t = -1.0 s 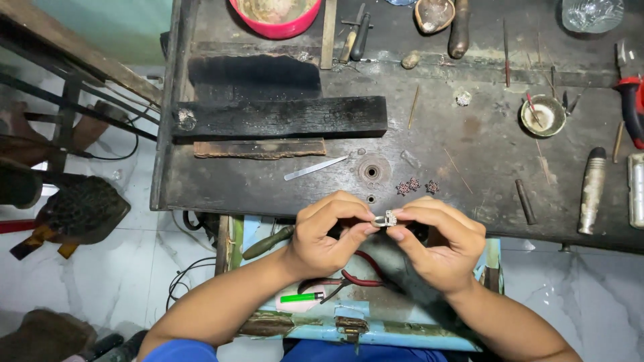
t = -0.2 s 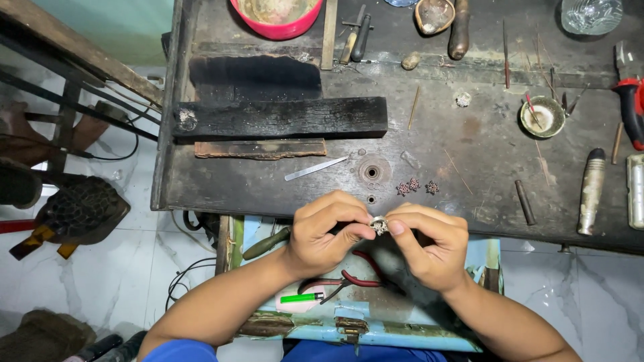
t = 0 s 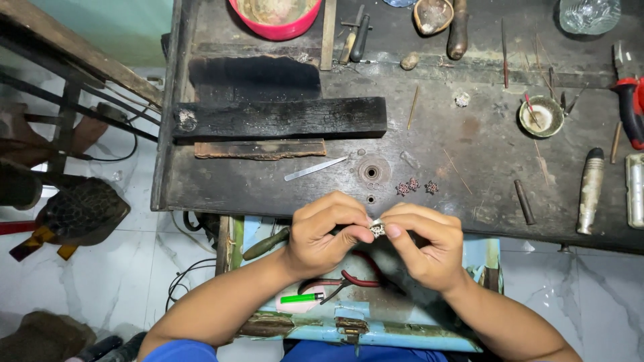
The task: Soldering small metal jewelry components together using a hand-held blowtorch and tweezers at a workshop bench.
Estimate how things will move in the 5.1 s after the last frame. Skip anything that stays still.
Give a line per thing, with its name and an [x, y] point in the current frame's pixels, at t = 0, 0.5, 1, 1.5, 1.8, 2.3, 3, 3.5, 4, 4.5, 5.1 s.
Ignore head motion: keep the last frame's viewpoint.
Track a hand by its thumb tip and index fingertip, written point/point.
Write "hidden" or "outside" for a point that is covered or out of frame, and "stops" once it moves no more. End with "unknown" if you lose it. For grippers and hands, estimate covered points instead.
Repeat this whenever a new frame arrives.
silver flower ring: [377, 228] [376, 227] [381, 217] [386, 207] [382, 204] [368, 222] [349, 221] [343, 214] [345, 215] [353, 224] [353, 227]
silver flower ring: [461, 99] [461, 99] [461, 99] [461, 99] [461, 99] [461, 99] [461, 99] [461, 104] [370, 206] [362, 220] [360, 224]
left hand: [377, 229]/[371, 225] [373, 231]/[369, 221] [375, 225]/[369, 209] [363, 223]/[352, 196] [324, 233]/[334, 169] [295, 228]/[339, 152] [282, 190]/[337, 138] [274, 183]/[328, 131] [277, 187]/[331, 135] [290, 196]/[346, 146] [291, 198]/[349, 148]
right hand: [389, 220]/[377, 231] [388, 221]/[373, 223] [390, 222]/[380, 203] [384, 212]/[387, 196] [379, 211]/[391, 199] [370, 223]/[372, 212] [415, 172]/[419, 158] [472, 110]/[460, 101] [379, 214]/[376, 200] [357, 237]/[370, 191] [358, 237]/[371, 194]

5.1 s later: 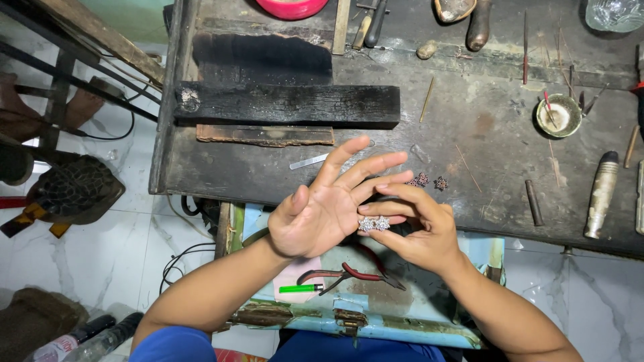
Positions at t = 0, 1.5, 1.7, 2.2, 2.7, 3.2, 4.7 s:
silver flower ring: [366, 223] [366, 227] [366, 226] [319, 160] [337, 179] [359, 225] [467, 109]
silver flower ring: [381, 223] [381, 226] [381, 225] [327, 148] [349, 173] [380, 232] [488, 109]
left hand: [303, 190]/[365, 140] [307, 200]/[374, 152] [307, 199]/[374, 151] [236, 147]/[271, 82] [244, 149]/[287, 87] [267, 155]/[346, 115] [375, 240]/[396, 188]
right hand: [365, 232]/[382, 188] [366, 235]/[383, 194] [366, 235]/[383, 194] [410, 193]/[436, 164] [391, 214]/[443, 157] [362, 245]/[401, 185] [467, 124]/[485, 78]

